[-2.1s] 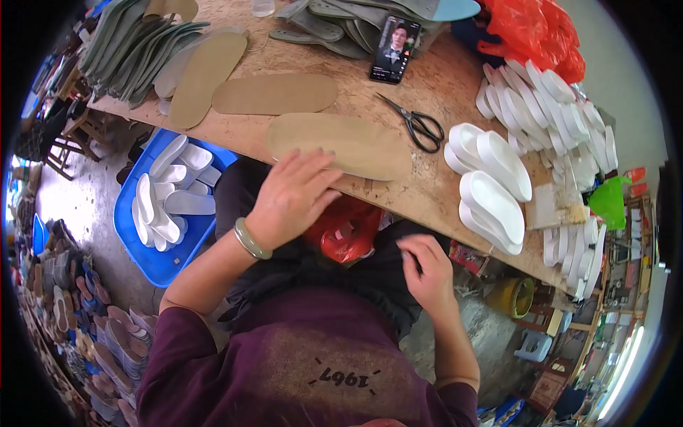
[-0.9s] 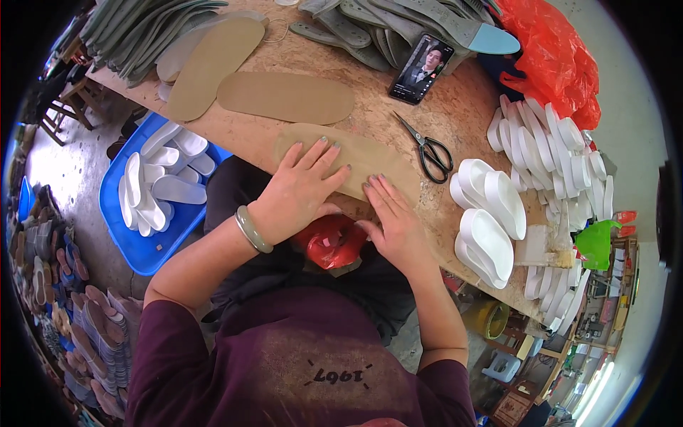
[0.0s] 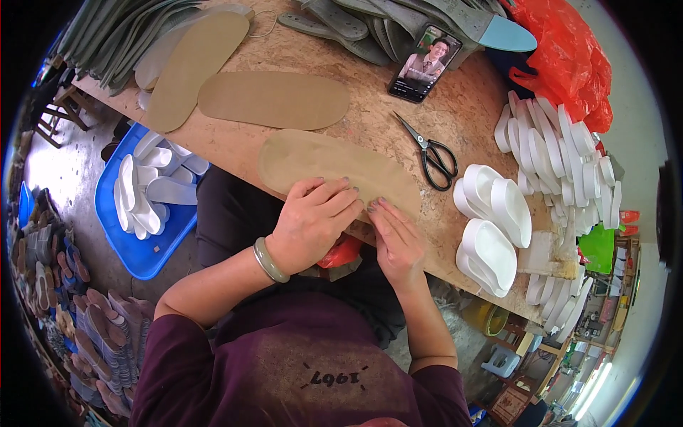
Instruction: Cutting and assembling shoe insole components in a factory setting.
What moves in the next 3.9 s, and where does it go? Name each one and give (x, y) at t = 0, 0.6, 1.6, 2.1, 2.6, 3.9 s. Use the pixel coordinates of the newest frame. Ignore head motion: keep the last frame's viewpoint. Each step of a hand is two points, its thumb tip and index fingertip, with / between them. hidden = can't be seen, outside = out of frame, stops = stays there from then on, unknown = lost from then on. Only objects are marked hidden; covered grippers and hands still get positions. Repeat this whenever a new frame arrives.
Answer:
black scissors: (427, 148) (427, 148) (436, 181) (354, 213) (430, 183) (403, 151)
left hand: (344, 219)/(356, 202) (361, 229)/(372, 219) (363, 238)/(383, 223) (358, 246)/(374, 235) (361, 240)/(382, 225) (360, 243)/(382, 226)
right hand: (382, 226)/(374, 209) (402, 222)/(404, 205) (455, 199)/(441, 163) (373, 212)/(358, 195) (412, 183)/(425, 161) (403, 172)/(404, 147)

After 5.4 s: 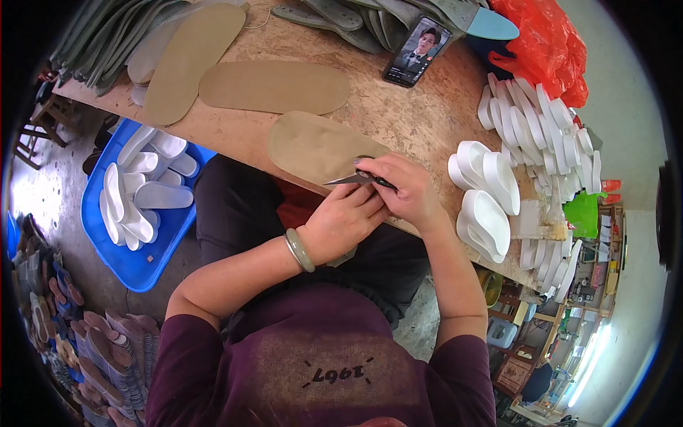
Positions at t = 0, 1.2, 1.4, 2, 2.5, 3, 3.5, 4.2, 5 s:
black scissors: (364, 177) (417, 141) (380, 164) (393, 134) (408, 119) (395, 118) (371, 93) (381, 74) (368, 76)
left hand: (368, 224)/(385, 210) (369, 223)/(387, 207) (352, 212)/(363, 193) (349, 212)/(366, 195) (351, 212)/(370, 196) (352, 211)/(368, 196) (352, 212)/(365, 198) (349, 211)/(366, 194) (335, 199)/(350, 182)
right hand: (374, 184)/(360, 164) (398, 150)/(406, 141) (376, 167)/(378, 149) (380, 136)/(383, 119) (384, 126)/(386, 112) (371, 138)/(373, 124) (351, 109)/(354, 105) (367, 79)/(370, 81) (343, 92)/(349, 73)

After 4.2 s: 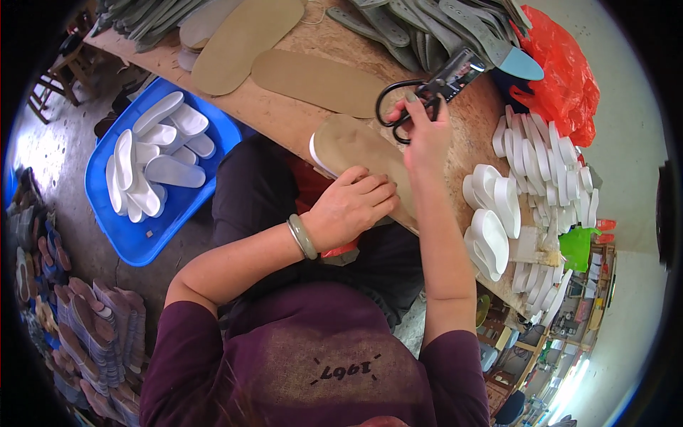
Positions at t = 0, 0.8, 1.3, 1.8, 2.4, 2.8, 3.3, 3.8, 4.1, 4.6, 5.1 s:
black scissors: (425, 94) (416, 94) (407, 101) (388, 109) (403, 140) (442, 130) (454, 127) (435, 142) (376, 169) (455, 103) (366, 137)
tan insole cover on white sole: (371, 167) (369, 168) (371, 169) (372, 172) (372, 174) (373, 175) (375, 182) (384, 188) stops
left hand: (376, 212)/(394, 199) (365, 199)/(382, 186) (362, 200)/(377, 186) (359, 196)/(376, 187) (359, 199)/(378, 187) (363, 208)/(377, 189) (385, 235)/(388, 185) (396, 242)/(398, 182) (392, 250)/(390, 200) (397, 238)/(399, 180) (393, 241)/(394, 187)
right hand: (411, 96)/(413, 98) (392, 103)/(399, 87) (381, 116)/(385, 106) (371, 129)/(374, 115) (388, 159)/(391, 142) (414, 143)/(417, 123) (429, 141)/(441, 108) (414, 138)/(420, 118) (380, 173)/(371, 148) (425, 104)/(427, 92) (375, 127)/(367, 112)

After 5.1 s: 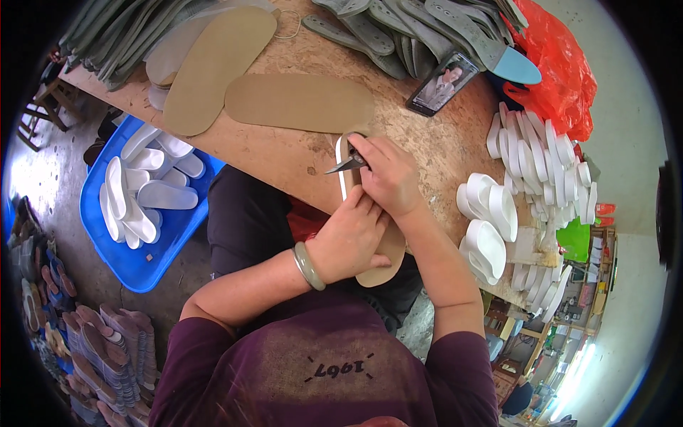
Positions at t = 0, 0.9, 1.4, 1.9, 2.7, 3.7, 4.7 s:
black scissors: (354, 160) (408, 174) (402, 200) (438, 177) (467, 179) (419, 182) (404, 212)
tan insole cover on white sole: (374, 209) (344, 205) (336, 186) (336, 187) (339, 188) (334, 193) (349, 187)
left hand: (387, 261)/(386, 207) (339, 262)/(393, 220) (384, 248)/(387, 206) (372, 230)/(388, 205) (375, 232)/(392, 207) (375, 239)/(389, 215) (374, 241)/(390, 222)
right hand: (363, 148)/(354, 134) (395, 179)/(399, 163) (400, 195)/(400, 178) (419, 172)/(430, 156) (449, 171)/(451, 158) (411, 186)/(419, 169) (408, 204)/(413, 190)

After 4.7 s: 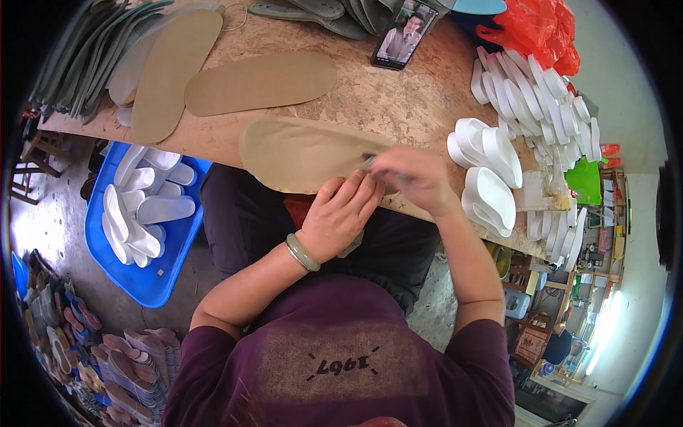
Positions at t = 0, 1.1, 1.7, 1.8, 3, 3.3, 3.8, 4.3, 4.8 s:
black scissors: (384, 171) (432, 121) (400, 128) (383, 132) (340, 111) (328, 113) (363, 110) (299, 176) (308, 152)
left hand: (361, 209)/(374, 185) (366, 213)/(381, 188) (363, 207)/(376, 184) (362, 208)/(375, 185) (329, 203)/(341, 182) (301, 199)/(308, 190) (310, 204)/(319, 188) (335, 211)/(343, 188) (334, 201)/(341, 181)
right hand: (387, 162)/(388, 145) (407, 122)/(401, 108) (373, 128)/(372, 114) (361, 133)/(360, 119) (329, 127)/(330, 113) (325, 129)/(324, 112) (347, 124)/(341, 111) (312, 168)/(287, 163) (307, 146)/(293, 132)

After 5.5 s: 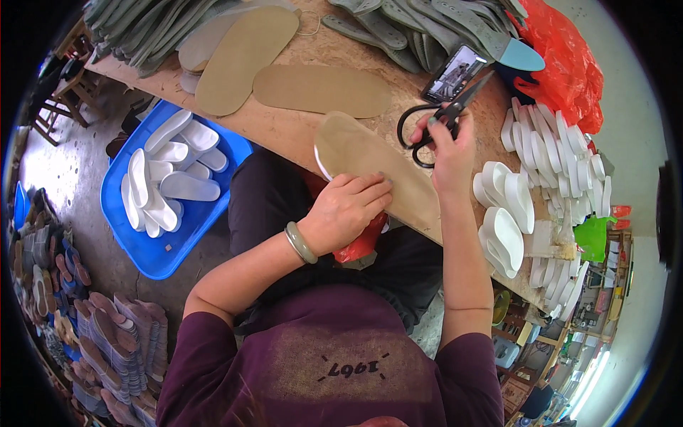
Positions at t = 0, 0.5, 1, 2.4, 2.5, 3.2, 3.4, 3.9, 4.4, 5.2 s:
black scissors: (446, 115) (400, 142) (381, 171) (432, 118) (427, 122) (440, 100) (402, 119) (457, 112) (490, 162) (413, 192)
tan insole cover on white sole: (381, 174) (393, 183) (393, 187) (388, 200) (388, 200) (390, 195) (388, 199) (390, 198) (368, 192) (362, 153)
left hand: (373, 211)/(386, 198) (387, 228)/(399, 209) (391, 234)/(408, 213) (408, 233)/(407, 191) (414, 224)/(410, 178) (400, 228)/(410, 179) (400, 228)/(409, 181) (399, 228)/(409, 179) (378, 195)/(395, 185) (402, 222)/(404, 195)
right hand: (435, 118)/(439, 105) (405, 155)/(408, 133) (391, 176)/(379, 157) (415, 127)/(416, 123) (411, 131)/(412, 124) (426, 103)/(428, 98) (402, 127)/(405, 116) (438, 114)/(440, 112) (476, 162)/(486, 151) (415, 200)/(418, 184)

